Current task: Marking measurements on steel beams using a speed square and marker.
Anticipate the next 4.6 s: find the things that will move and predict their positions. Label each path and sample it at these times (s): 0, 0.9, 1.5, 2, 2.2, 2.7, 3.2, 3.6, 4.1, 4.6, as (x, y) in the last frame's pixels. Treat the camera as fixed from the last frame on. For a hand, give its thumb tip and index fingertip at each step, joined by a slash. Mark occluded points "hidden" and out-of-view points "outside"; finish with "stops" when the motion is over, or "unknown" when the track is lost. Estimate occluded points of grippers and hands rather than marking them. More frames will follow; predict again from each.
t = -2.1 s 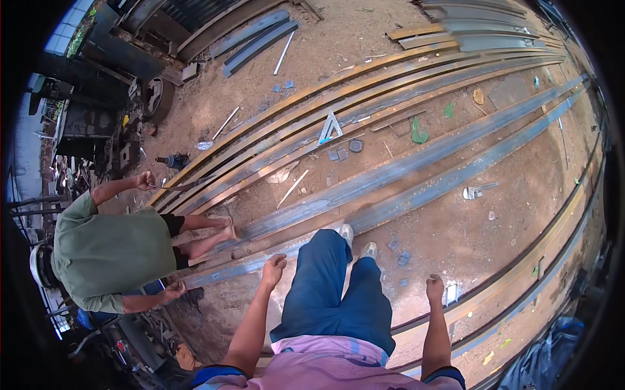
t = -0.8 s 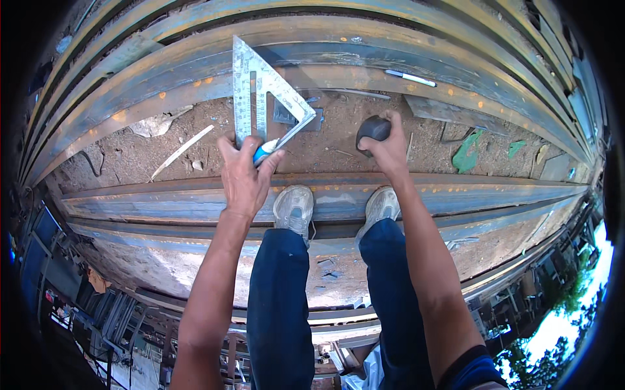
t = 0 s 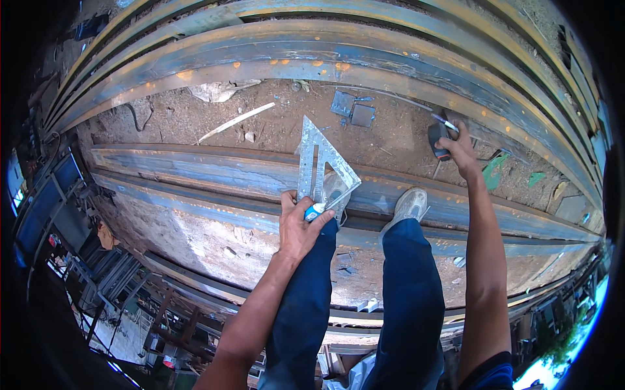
metal speed square: (323, 169) hidden hidden (180, 360) (170, 352) (148, 340) (132, 333) (130, 327) (104, 291) (106, 295)
blue paint pen with white tip: (314, 212) hidden hidden (193, 355) (185, 348) (161, 334) (140, 323) (129, 312) (96, 272) (100, 287)
black and orange tape measure: (439, 140) outside (161, 367) (144, 346) (126, 324) (115, 310) (108, 295) (105, 286) (113, 295) (120, 298)
left hand: (330, 214)/(314, 207) (249, 350)/(255, 348) (230, 353)/(239, 352) (203, 344)/(211, 345) (192, 341)/(200, 343) (164, 327)/(170, 328) (139, 314)/(144, 313) (128, 310)/(127, 307) (100, 273)/(98, 266) (99, 285)/(98, 281)
right hand: (437, 146)/(445, 127) (266, 375)/(263, 353) (184, 331)/(187, 321) (146, 329)/(143, 326) (129, 308)/(126, 303) (119, 296)/(118, 296) (104, 282)/(105, 280) (108, 284)/(108, 280) (114, 293)/(116, 291) (120, 296)/(124, 295)

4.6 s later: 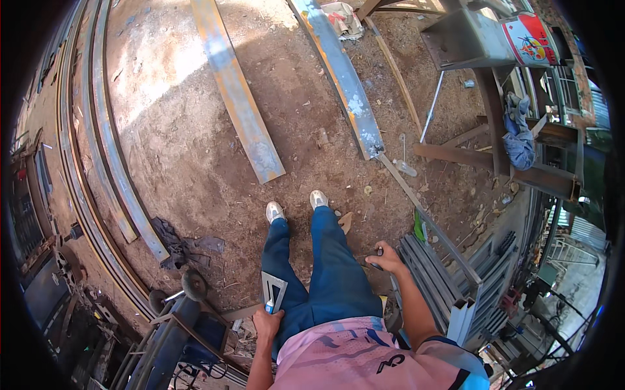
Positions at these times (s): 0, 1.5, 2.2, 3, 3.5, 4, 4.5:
metal speed square: (273, 290) (234, 197) (239, 179) (300, 167) (296, 165) (317, 155) (315, 156)
blue paint pen with white tip: (270, 307) (236, 211) (244, 193) (299, 186) (301, 192) (265, 187) (252, 171)
black and orange tape measure: (377, 261) (329, 175) (329, 171) (322, 191) stops
white marker with dark blue cap: hidden (331, 167) (333, 165) (302, 173) hidden hidden hidden
left hand: (283, 313)/(268, 310) (247, 207)/(241, 209) (252, 188)/(247, 189) (303, 187)/(294, 185) (301, 191)/(297, 188) (269, 184)/(266, 186) (256, 167)/(257, 163)
right hand: (366, 260)/(376, 249) (329, 180)/(328, 170) (329, 177)/(330, 167) (305, 176)/(297, 166) (307, 170)/(306, 160) (324, 159)/(324, 151) (323, 160)/(323, 153)

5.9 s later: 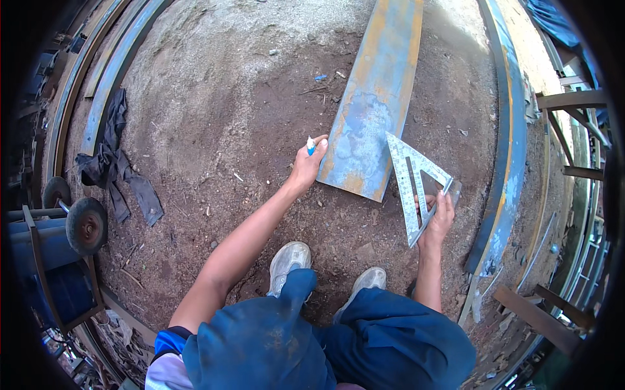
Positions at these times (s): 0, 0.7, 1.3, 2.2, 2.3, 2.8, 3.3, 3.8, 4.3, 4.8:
metal speed square: (415, 185) (389, 145) (377, 132) (374, 153) (370, 165) stops
blue paint pen with white tip: (311, 146) (309, 148) (305, 154) (290, 155) (294, 156) (304, 175) (307, 195) (301, 196) stops
white marker with dark blue cap: hidden (435, 152) (416, 136) (412, 166) (408, 177) (405, 184) (403, 186) (402, 187) (400, 187) (401, 181)
left hand: (326, 141)/(328, 139) (325, 142)/(326, 139) (320, 148)/(325, 145) (308, 157)/(311, 149) (311, 159)/(313, 152) (316, 178)/(319, 156) (314, 187)/(327, 168) stops
right hand: (443, 192)/(436, 187) (419, 173)/(412, 156) (381, 142)/(412, 124) (393, 182)/(403, 159) (387, 194)/(398, 170) (382, 207)/(387, 185) (379, 207)/(383, 190) stops

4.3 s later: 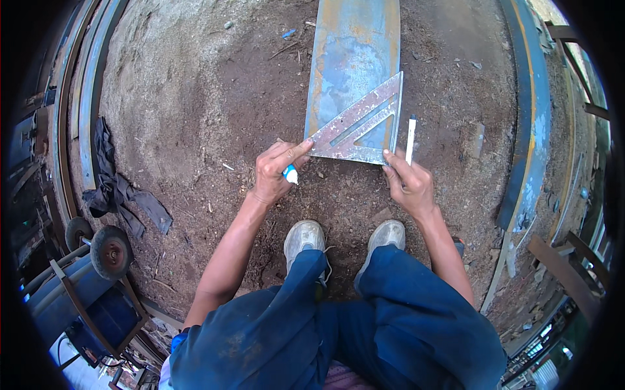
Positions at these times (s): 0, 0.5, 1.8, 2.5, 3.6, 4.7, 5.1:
blue paint pen with white tip: (290, 175) (289, 172) (286, 164) (296, 169) (296, 167) (275, 144) (277, 149)
white marker with dark blue cap: (410, 141) (409, 135) (406, 128) (408, 132) (408, 133) (413, 129) (411, 126)
left hand: (306, 161)/(313, 141) (307, 160)/(312, 140) (307, 155)/(307, 137) (307, 157)/(310, 136) (303, 157)/(309, 135) (293, 147)/(289, 137) (294, 154)/(294, 151)

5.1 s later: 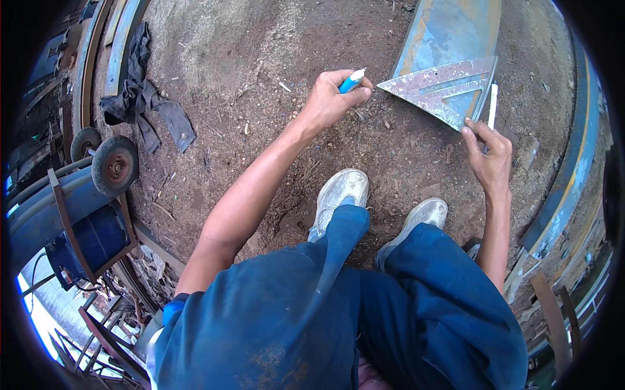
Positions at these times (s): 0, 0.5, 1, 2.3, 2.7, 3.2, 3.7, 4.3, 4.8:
metal speed square: (447, 90) (446, 91) (446, 91) (443, 90) (433, 88) (437, 87) (437, 84) (445, 89) (447, 90)
blue paint pen with white tip: (351, 82) (366, 78) (363, 75) (352, 79) (348, 72) (349, 69) (346, 68) (347, 81) (349, 67)
white marker with dark blue cap: (492, 108) (495, 103) (492, 96) (489, 94) (484, 93) (483, 88) (484, 86) (489, 91) (490, 92)
left hand: (369, 93)/(368, 90) (384, 93)/(380, 90) (381, 92)/(378, 91) (371, 85)/(376, 87) (364, 70)/(371, 78) (373, 83)/(373, 78) (372, 84)/(370, 79) (370, 95)/(370, 86) (356, 78)/(349, 76)
right hand: (463, 132)/(469, 120) (460, 124)/(470, 117) (460, 122)/(470, 116) (458, 124)/(470, 120) (453, 121)/(467, 114) (452, 122)/(465, 112) (452, 124)/(466, 117) (460, 125)/(475, 119) (460, 126)/(477, 120)

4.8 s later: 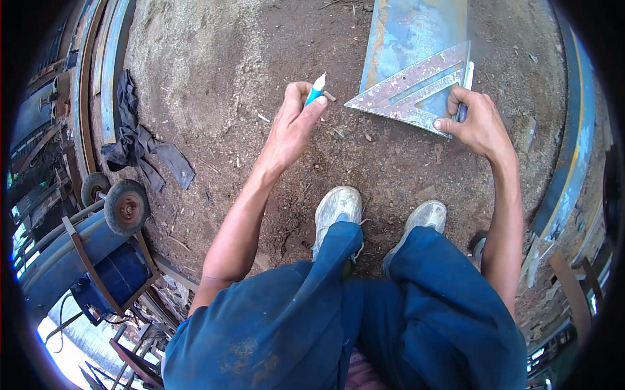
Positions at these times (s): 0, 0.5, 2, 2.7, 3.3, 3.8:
metal speed square: (422, 91) (414, 85) stops
blue paint pen with white tip: (315, 91) (378, 134) (434, 146) (434, 146) (416, 141) (433, 148)
left hand: (323, 101)/(319, 99) (385, 148)/(378, 132) (436, 150)/(434, 140) (437, 151)/(433, 142) (422, 145)/(414, 136) (436, 152)/(431, 143)
right hand: (442, 126)/(459, 116) (438, 125)/(453, 114) stops

